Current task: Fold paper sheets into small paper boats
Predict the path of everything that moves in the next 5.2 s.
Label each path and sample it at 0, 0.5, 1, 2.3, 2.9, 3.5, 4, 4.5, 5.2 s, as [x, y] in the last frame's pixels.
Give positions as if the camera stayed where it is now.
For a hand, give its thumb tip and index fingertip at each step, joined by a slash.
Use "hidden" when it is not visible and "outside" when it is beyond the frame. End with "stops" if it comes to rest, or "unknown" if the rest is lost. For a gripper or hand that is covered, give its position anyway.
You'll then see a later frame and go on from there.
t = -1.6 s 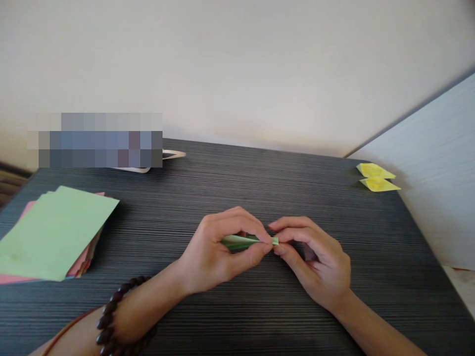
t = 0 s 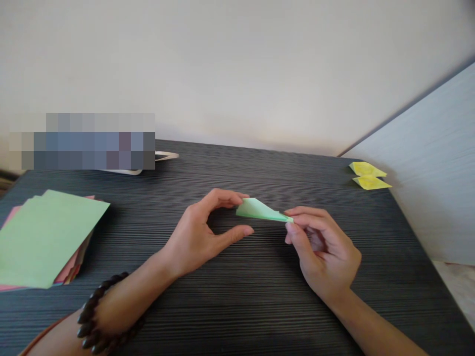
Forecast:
folded light green origami paper: [260, 210] [249, 228] [240, 227] [249, 240] [252, 222] [257, 220] [254, 231] [254, 233] [252, 217]
left hand: [248, 230]/[240, 209] [255, 243]/[266, 243] [254, 243]/[262, 246] [264, 249]/[268, 236] [265, 247]/[252, 217] [258, 234]/[247, 238] [257, 253]/[255, 248] [255, 241]/[253, 235] [250, 222]/[244, 218]
right hand: [291, 229]/[289, 224] [276, 241]/[271, 240] [274, 246]/[268, 244] [284, 246]/[281, 242] [289, 231]/[287, 228] [291, 229]/[290, 224] [290, 239]/[290, 231] [288, 244]/[279, 251] [284, 242]/[279, 237]

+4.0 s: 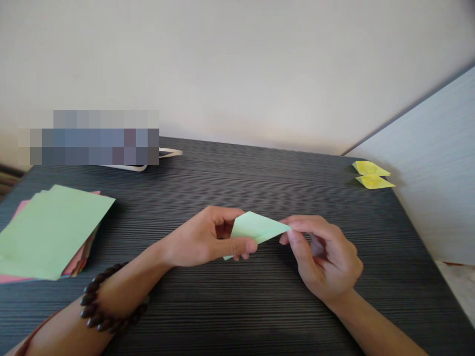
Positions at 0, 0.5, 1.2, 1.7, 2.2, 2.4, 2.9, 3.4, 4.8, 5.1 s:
folded light green origami paper: [255, 227] [255, 230] [254, 214] [268, 211] [265, 220] [273, 218] [274, 219] [273, 221] [272, 216] [268, 216]
left hand: [258, 249]/[257, 244] [256, 237]/[255, 232] [252, 219]/[246, 215] [250, 224]/[246, 212] [252, 225]/[245, 211] [251, 223]/[245, 212] [247, 220]/[240, 217] [245, 216]/[244, 213] [242, 220]/[250, 217] [229, 220]/[246, 216]
right hand: [291, 236]/[291, 228] [289, 241]/[280, 248] [285, 239]/[280, 234] [300, 216]/[301, 211] [285, 230]/[281, 225] [286, 227]/[288, 214] [287, 228]/[294, 218] [287, 230]/[290, 222] [280, 229]/[286, 209] [283, 229]/[286, 203]

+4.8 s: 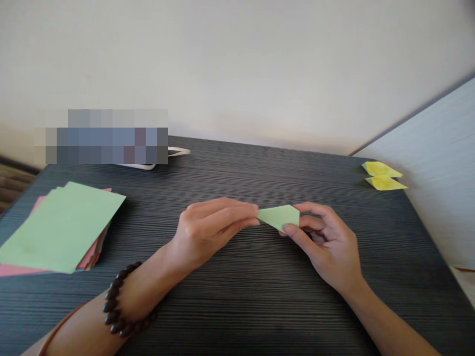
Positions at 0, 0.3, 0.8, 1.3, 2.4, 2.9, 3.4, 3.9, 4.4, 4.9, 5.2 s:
folded light green origami paper: [281, 217] [276, 217] [275, 211] [271, 216] [268, 243] [263, 244] [268, 224] [264, 230] [264, 229] [264, 238] [264, 241]
left hand: [250, 220]/[259, 217] [237, 219]/[254, 216] [239, 211]/[246, 208] [246, 208]/[244, 212] [262, 223]/[261, 213] [264, 224]/[265, 220] [270, 237]/[271, 211] [256, 232]/[272, 206] [254, 230]/[269, 211] [260, 227]/[271, 216] [257, 227]/[269, 223]
right hand: [287, 230]/[294, 210] [291, 229]/[294, 204] [294, 228]/[303, 215] [296, 224]/[295, 223] [278, 245]/[278, 251] [276, 249]/[271, 252] [280, 237]/[279, 244] [279, 237]/[275, 242] [277, 232]/[281, 239] [278, 237]/[271, 231] [279, 241]/[272, 239]

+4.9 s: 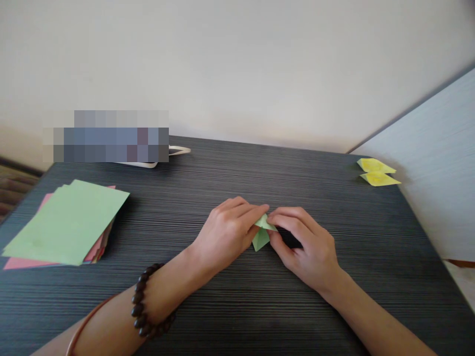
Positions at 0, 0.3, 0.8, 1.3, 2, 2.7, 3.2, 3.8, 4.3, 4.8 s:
folded light green origami paper: [262, 231] [262, 235] [262, 231] [260, 234] [257, 235] [257, 233] [260, 230] [266, 225] [267, 220] [266, 216]
left hand: [259, 221]/[269, 210] [255, 222]/[267, 218] [248, 221]/[258, 217] [249, 223]/[263, 217] [242, 234]/[261, 227] [248, 235]/[261, 226] [255, 233]/[262, 214] [265, 224]/[268, 216] [265, 220]/[266, 208] [262, 221]/[267, 209]
right hand: [276, 230]/[268, 224] [277, 235]/[270, 232] [278, 232]/[271, 227] [278, 239]/[269, 235] [278, 240]/[264, 236] [279, 243]/[262, 234] [277, 233]/[268, 219] [278, 222]/[276, 211] [277, 220]/[276, 217] [272, 226]/[274, 218]

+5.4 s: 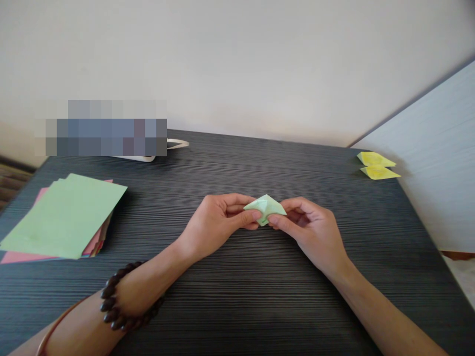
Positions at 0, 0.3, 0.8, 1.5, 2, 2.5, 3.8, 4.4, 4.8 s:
left hand: [265, 215]/[265, 205] [264, 215]/[265, 207] [265, 214]/[268, 207] [264, 213]/[268, 208] [258, 215]/[263, 203] [259, 210]/[263, 204] [259, 207]/[255, 209] [269, 227]/[262, 209] [270, 228]/[263, 220]
right hand: [270, 222]/[275, 213] [274, 217]/[273, 215] [276, 215]/[273, 214] [277, 217]/[275, 218] [281, 213]/[279, 213] [282, 213]/[279, 211] [278, 214]/[277, 214] [275, 216]/[275, 222] [272, 223]/[272, 220]

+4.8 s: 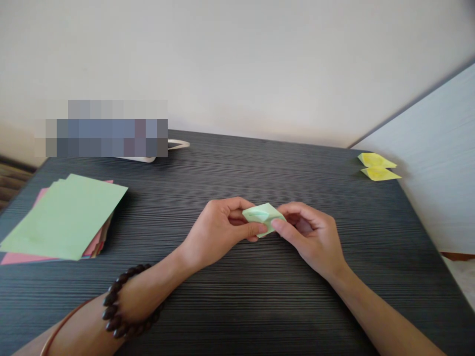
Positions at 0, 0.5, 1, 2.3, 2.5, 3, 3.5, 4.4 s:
folded light green origami paper: [264, 218] [266, 227] [268, 230] [265, 222] [264, 220] [263, 225] [265, 228] [264, 223]
left hand: [271, 230]/[264, 222] [272, 232]/[263, 237] [271, 230]/[274, 230] [270, 231]/[272, 217] [268, 230]/[267, 223] [269, 229]/[269, 225] [268, 225]/[270, 220] [256, 233]/[263, 224]
right hand: [273, 225]/[272, 222] [270, 228]/[269, 225] [272, 231]/[270, 227] [274, 221]/[274, 223] [274, 220]/[274, 222] [271, 225]/[272, 227] [272, 226]/[275, 231] [273, 218]/[274, 223]

